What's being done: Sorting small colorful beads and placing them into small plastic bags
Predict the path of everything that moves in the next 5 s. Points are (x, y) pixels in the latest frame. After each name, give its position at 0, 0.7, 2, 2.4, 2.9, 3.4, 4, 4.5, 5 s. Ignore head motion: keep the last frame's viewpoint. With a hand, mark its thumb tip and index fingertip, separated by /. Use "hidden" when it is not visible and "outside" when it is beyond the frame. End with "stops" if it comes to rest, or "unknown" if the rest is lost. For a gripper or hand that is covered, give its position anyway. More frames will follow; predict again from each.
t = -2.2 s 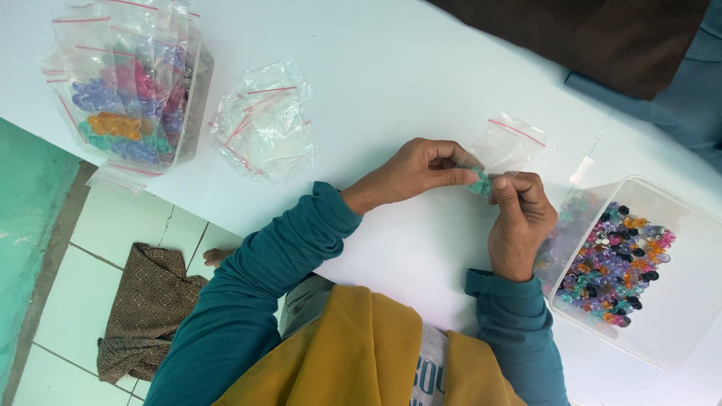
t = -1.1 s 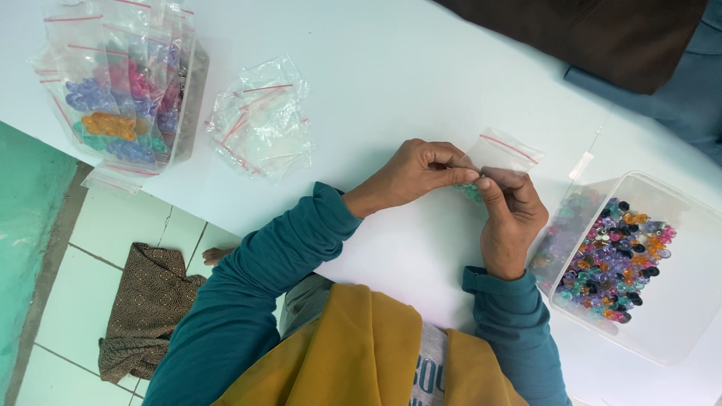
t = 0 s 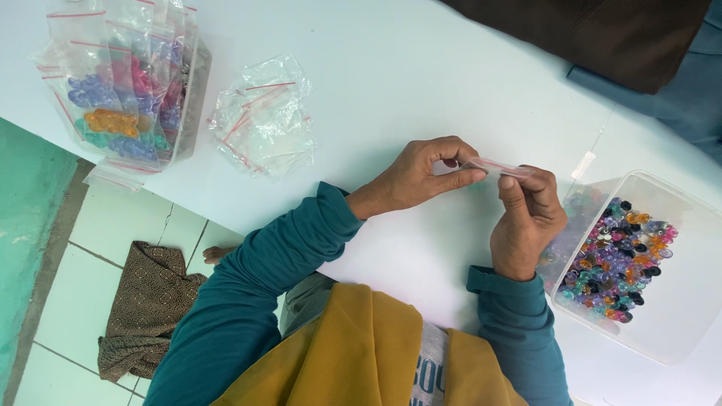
zip bag of teal beads: (494, 173) (482, 182) (379, 161) (274, 119) (156, 71) (143, 67) (96, 54) (94, 64) (94, 64)
left hand: (478, 176)/(480, 172) (480, 187)/(483, 179) (347, 167)/(352, 145) (148, 156)/(78, 142) (131, 145)/(30, 109) (99, 157)/(8, 114) (113, 148)/(66, 94) (208, 123)/(195, 79) (627, 282)/(631, 270)
right hand: (503, 174)/(508, 180) (503, 184)/(503, 184) (373, 176)/(375, 170) (256, 135)/(258, 127) (102, 44)/outside (108, 80)/(56, 17) (131, 22)/outside (344, 43)/outside (697, 314)/(696, 270)

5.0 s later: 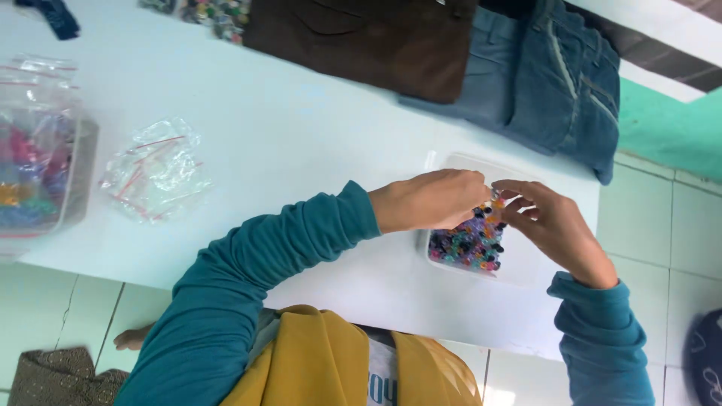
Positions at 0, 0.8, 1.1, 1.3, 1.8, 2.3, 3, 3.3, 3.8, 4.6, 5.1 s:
purple bead: hidden hidden hidden hidden hidden (370, 175) (345, 172) (341, 173) stops
purple bead: hidden hidden hidden hidden hidden (396, 187) (353, 176) (351, 176) stops
left hand: (470, 216)/(470, 207) (476, 205)/(464, 207) (479, 198)/(475, 203) (476, 200)/(468, 206) (479, 206)/(479, 203) (362, 176)/(365, 172) (333, 178)/(336, 168) (358, 167)/(362, 160) (454, 204)/(455, 208) (452, 197)/(456, 202) (330, 200)/(329, 194)
right hand: (502, 214)/(493, 187) (491, 222)/(487, 202) (500, 222)/(496, 204) (489, 219)/(488, 205) (489, 225)/(489, 213) (389, 192)/(391, 176) (352, 182)/(353, 167) (373, 187)/(368, 166) (473, 221)/(472, 210) (468, 214)/(470, 208) (360, 214)/(365, 202)

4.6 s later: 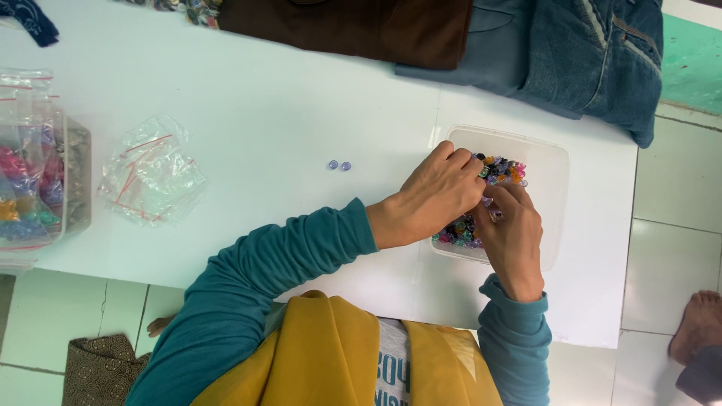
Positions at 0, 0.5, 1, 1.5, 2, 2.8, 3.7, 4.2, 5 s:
purple bead: hidden (359, 208) (346, 184) stops
purple bead: hidden hidden hidden hidden hidden hidden (358, 219) (337, 209) (338, 207)
left hand: (457, 184)/(460, 191) (326, 196)/(324, 190) (328, 187)/(325, 181) (326, 192)/(322, 182) (419, 197)/(421, 189) (451, 196)/(450, 201) (316, 205)/(313, 197) (320, 211)/(316, 205) (385, 202)/(381, 191)
right hand: (476, 201)/(479, 194) (355, 211)/(358, 199) (346, 189)/(349, 180) (342, 195)/(346, 180) (438, 205)/(439, 193) (468, 224)/(470, 213) (360, 223)/(359, 213) (338, 213)/(336, 205) (394, 215)/(398, 203)

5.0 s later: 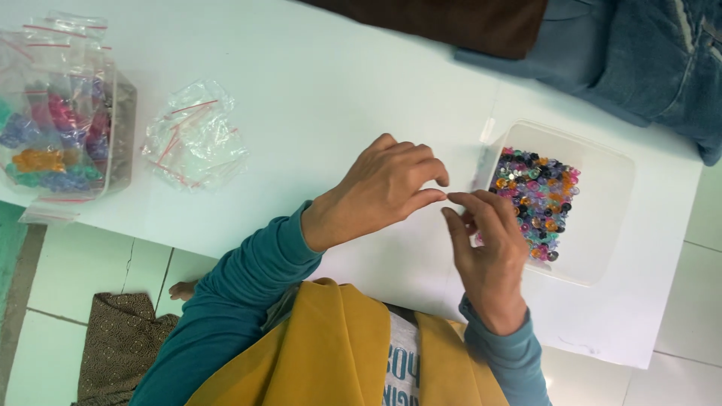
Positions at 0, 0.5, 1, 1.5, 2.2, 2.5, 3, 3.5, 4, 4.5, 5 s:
purple bead: hidden hidden hidden (421, 188) (359, 213) (361, 212) hidden hidden hidden hidden hidden
purple bead: hidden hidden hidden (469, 206) (375, 212) (370, 214) hidden hidden hidden hidden hidden
left hand: (441, 195)/(438, 183) (496, 195)/(497, 196) (502, 193)/(501, 194) (417, 194)/(407, 185) (359, 215)/(349, 212) (360, 218)/(353, 209) (456, 195)/(452, 189) (493, 185)/(493, 188) (491, 180)/(493, 182) (505, 170)/(508, 172) (500, 176)/(500, 195)
right hand: (446, 209)/(454, 198) (505, 228)/(506, 216) (499, 228)/(502, 216) (465, 212)/(476, 207) (378, 215)/(380, 207) (376, 219)/(379, 209) (466, 220)/(473, 211) (508, 210)/(510, 190) (499, 209)/(504, 195) (510, 187)/(516, 188) (535, 211)/(531, 201)

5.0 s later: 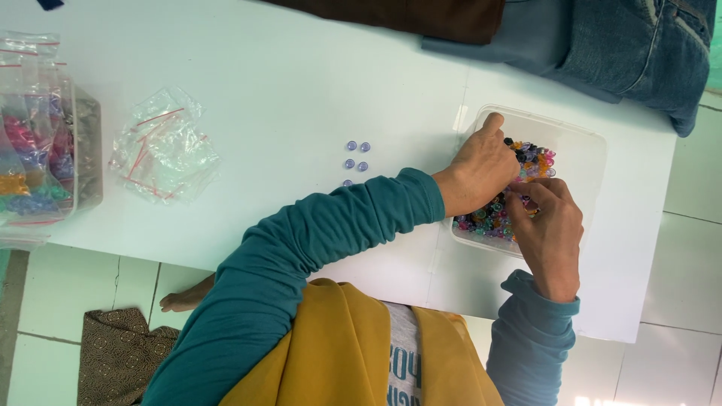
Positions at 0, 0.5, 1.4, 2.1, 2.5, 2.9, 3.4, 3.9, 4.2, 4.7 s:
clear zip bag with red seal: hidden hidden hidden hidden hidden hidden (220, 183) (256, 178) (263, 164) (306, 196)
purple bead: hidden (496, 196) (349, 231) stops
left hand: (479, 166)/(480, 186) (451, 153)/(455, 185) (337, 234)/(330, 231) (246, 197)/(242, 191) (202, 173)/(137, 140) (217, 181)/(152, 138) (250, 208)/(188, 158) (248, 164)/(248, 157) (258, 176)/(236, 149) (276, 158)/(259, 147)
right hand: (514, 199)/(511, 189) (502, 204)/(505, 191) (360, 234)/(360, 230) (287, 196)/(283, 188) (186, 148)/(154, 117) (202, 142)/(180, 121) (224, 164)/(222, 157) (255, 154)/(254, 152) (283, 135)/(280, 130) (334, 177)/(334, 172)

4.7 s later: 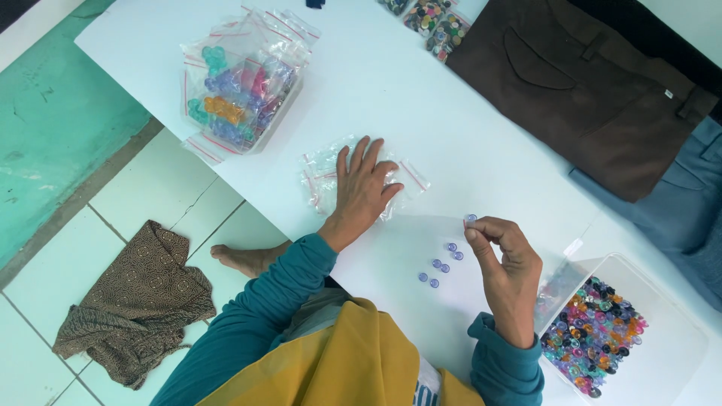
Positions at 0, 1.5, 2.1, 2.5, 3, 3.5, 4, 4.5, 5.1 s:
clear zip bag with red seal: (434, 231) (476, 236) (466, 227) (457, 225) (456, 228) (444, 207) (451, 211) (449, 212) (454, 219)
purple bead: (477, 221) (477, 221) (477, 221) (477, 221) (477, 221) (477, 221) (479, 223) (489, 231) (484, 229)
left hand: (400, 185)/(392, 170) (473, 241)/(463, 236) (469, 271)/(488, 208) (471, 248)/(484, 203) (473, 246)/(480, 205) (460, 229)/(466, 192) (465, 236)/(473, 193) (466, 234)/(473, 193) (471, 243)/(480, 202)
right hand: (470, 230)/(469, 226) (487, 261)/(500, 248) (474, 246)/(479, 241) (465, 243)/(471, 240) (465, 242)/(467, 238) (488, 228)/(491, 218) (473, 225)/(480, 216) (483, 228)/(490, 216) (481, 228)/(490, 214)

